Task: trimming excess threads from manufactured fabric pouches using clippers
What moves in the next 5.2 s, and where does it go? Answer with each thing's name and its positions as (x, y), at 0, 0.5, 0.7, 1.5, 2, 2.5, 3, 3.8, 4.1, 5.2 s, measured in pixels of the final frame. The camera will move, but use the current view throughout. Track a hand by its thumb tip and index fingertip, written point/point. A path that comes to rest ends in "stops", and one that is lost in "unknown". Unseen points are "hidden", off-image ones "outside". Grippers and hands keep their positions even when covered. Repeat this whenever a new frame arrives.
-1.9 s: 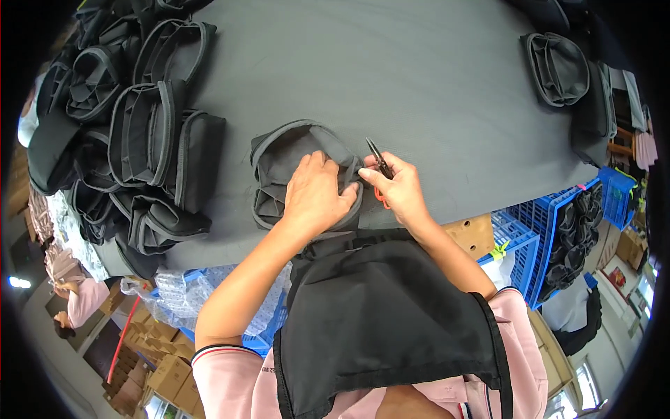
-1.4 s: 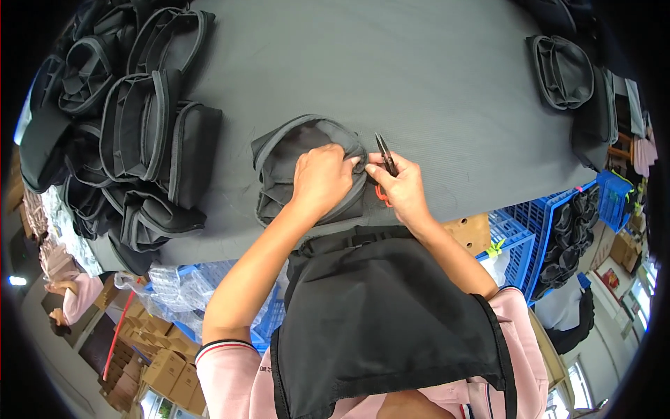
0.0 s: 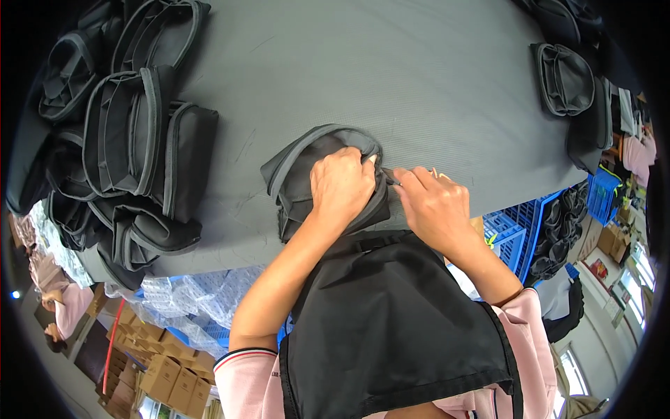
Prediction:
black fabric pouch with gray trim: (325, 181) (322, 183) (326, 186) (329, 190) (347, 214) (356, 217) stops
black thread clippers with orange loop: (395, 179) (409, 177) (401, 147) (395, 153) (412, 188) (418, 196) (422, 198) stops
left hand: (370, 160)/(354, 168) (368, 161)/(351, 170) (373, 175)/(356, 176) (383, 184)/(371, 172) (386, 212)/(385, 183) (392, 220)/(390, 190) (391, 228)/(392, 200) (390, 233)/(391, 212) (386, 234)/(386, 214) (392, 227)/(390, 204)
right hand: (405, 190)/(402, 177) (409, 180)/(411, 169) (386, 153)/(394, 144) (384, 156)/(395, 144) (410, 198)/(410, 178) (420, 201)/(423, 186) (429, 202)/(428, 186) (436, 202)/(436, 190) (433, 207)/(428, 190) (426, 206)/(428, 190)

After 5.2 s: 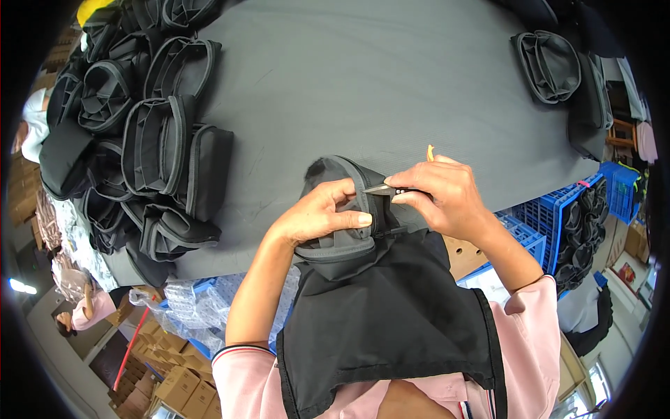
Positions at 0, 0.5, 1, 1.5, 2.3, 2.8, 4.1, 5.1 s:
black fabric pouch with gray trim: (343, 216) (349, 209) (355, 206) (354, 205) (87, 263) (132, 245) stops
black fabric pouch with gray trim: (594, 93) (594, 93) (594, 93) (594, 93) (594, 93) hidden (359, 145) (325, 158)
black thread clippers with orange loop: (394, 191) (404, 187) (406, 208) (406, 209) (437, 187) (514, 133) (393, 209) (421, 157)
left hand: (372, 219)/(373, 201) (355, 176)/(363, 172) (362, 167)/(346, 189) (362, 172)/(345, 192) (91, 261)/(86, 255) (147, 264)/(131, 255) (327, 101)/(353, 119) (369, 167)/(350, 179)
right hand: (399, 197)/(398, 182) (405, 194)/(406, 177) (402, 217)/(405, 199) (401, 213)/(402, 200) (421, 185)/(420, 178) (503, 116)/(499, 118) (386, 195)/(396, 183) (399, 161)/(397, 156)

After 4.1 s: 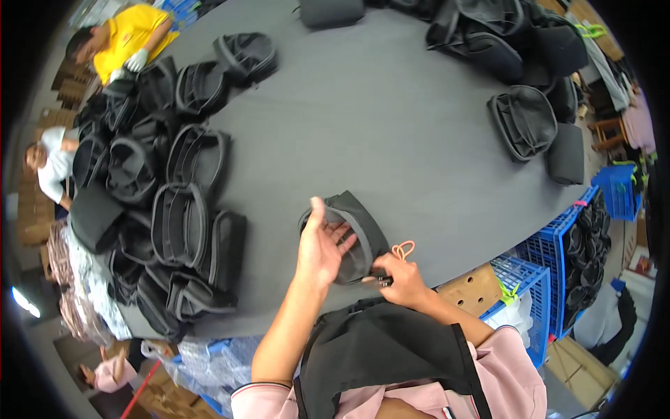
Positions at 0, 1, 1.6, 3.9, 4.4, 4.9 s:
black fabric pouch with gray trim: (343, 236) (319, 246) stops
black thread clippers with orange loop: (381, 280) (401, 233) (387, 239) (380, 252) stops
left hand: (317, 199)/(341, 208) (358, 247)/(344, 258) (365, 254)/(349, 258) (359, 252)/(344, 264) (358, 251)/(346, 264) (354, 255)/(348, 261)
right hand: (375, 268)/(381, 258) (382, 240)/(381, 235) (371, 249)/(374, 248) (382, 258)/(382, 247) stops

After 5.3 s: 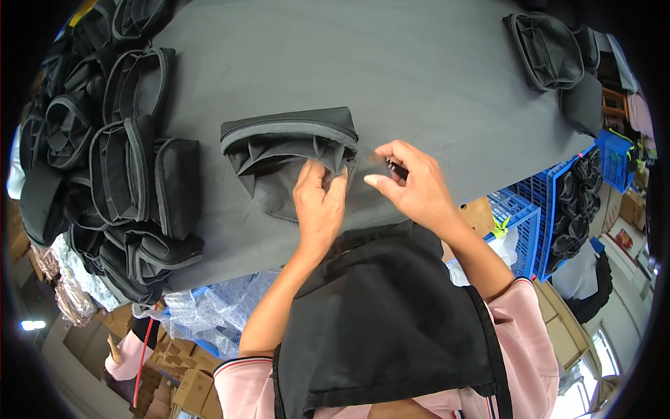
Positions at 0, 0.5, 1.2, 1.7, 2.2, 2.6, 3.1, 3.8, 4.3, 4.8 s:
black fabric pouch with gray trim: (289, 162) (288, 153) (288, 155) (289, 156) (292, 158) (292, 157) (291, 157) (291, 157) (290, 148) (293, 135)
black thread clippers with orange loop: (395, 168) (376, 137) (392, 176) (380, 165) (376, 158) (375, 154) (381, 156) (381, 160) (390, 152) (377, 176)
left hand: (343, 170)/(330, 180) (351, 164)/(327, 176) (345, 155)/(327, 169) (347, 156)/(328, 169) (350, 157)/(330, 169) (349, 157)/(330, 167) (348, 158)/(328, 170) (348, 157)/(328, 171) (346, 150)/(326, 159) (352, 136)/(331, 145)
right hand: (375, 173)/(378, 162) (351, 151)/(357, 149) (383, 180)/(392, 166) (381, 174)/(387, 162) (387, 165)/(393, 155) (381, 160)/(385, 148) (380, 164)/(383, 150) (382, 166)/(383, 153) (376, 156)/(381, 142) (369, 180)/(374, 166)

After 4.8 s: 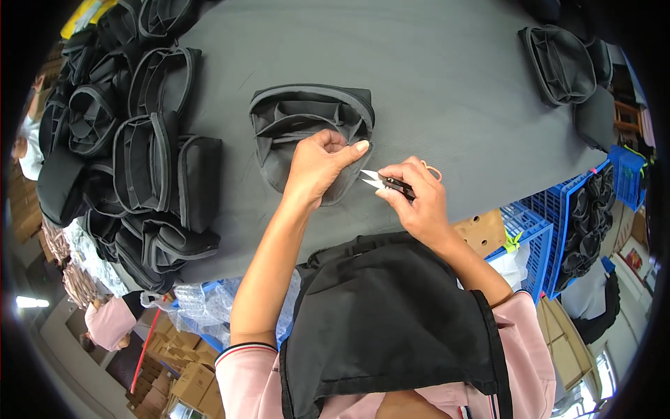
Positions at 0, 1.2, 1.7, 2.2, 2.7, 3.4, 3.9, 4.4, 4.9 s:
black fabric pouch with gray trim: (311, 140) (313, 143) (308, 151) (309, 152) (315, 168) (322, 176) (330, 165) (318, 184) (319, 187)
black thread clippers with orange loop: (389, 183) (368, 168) (404, 187) (394, 188) (404, 187) (391, 178) (395, 165) (371, 119) (392, 182)
left hand: (367, 144)/(347, 151) (338, 188)/(336, 174) (363, 193)/(357, 178) (365, 193)/(357, 177) (354, 177)/(343, 191) (347, 188)/(348, 190) (319, 139)/(330, 136) (361, 147)/(347, 156) (357, 148)/(345, 158)
right hand: (381, 187)/(387, 174) (365, 178)/(367, 165) (388, 189)/(394, 168) (389, 191)/(392, 178) (394, 191)/(392, 175) (387, 182)/(388, 167) (377, 165)/(390, 149) (355, 136)/(356, 131) (384, 187)/(387, 170)

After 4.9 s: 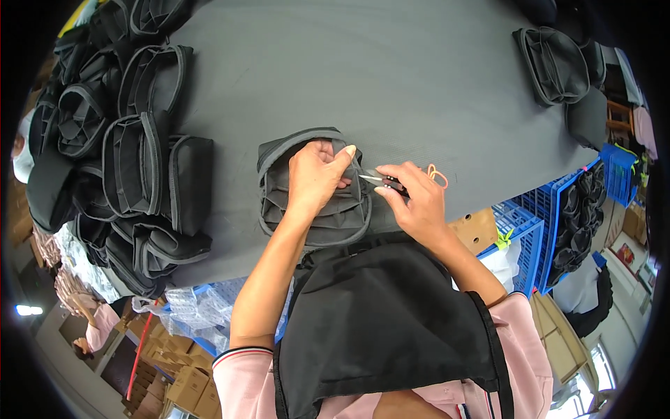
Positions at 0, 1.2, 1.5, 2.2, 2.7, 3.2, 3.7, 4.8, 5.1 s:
black fabric pouch with gray trim: (314, 188) (304, 180) (304, 178) (306, 174) (309, 179) (311, 181) (324, 195) (325, 199) (328, 205)
black thread clippers with orange loop: (388, 182) (371, 158) (371, 147) (383, 157) (378, 137) (341, 148) (405, 172) (395, 205) (384, 203)
left hand: (353, 148)/(340, 157) (343, 185)/(329, 180) (343, 179)/(329, 179) (347, 167)/(336, 166) (349, 177)/(336, 171) (363, 181)/(345, 172) (363, 185)/(356, 162) (337, 169)/(341, 167) (339, 177)/(343, 176)
right hand: (381, 187)/(384, 170) (354, 170)/(361, 169) (354, 163)/(361, 164) (363, 174)/(365, 168) (359, 147)/(365, 138) (353, 145)/(355, 138) (389, 173)/(396, 155) (392, 210)/(392, 193) (380, 211)/(380, 193)

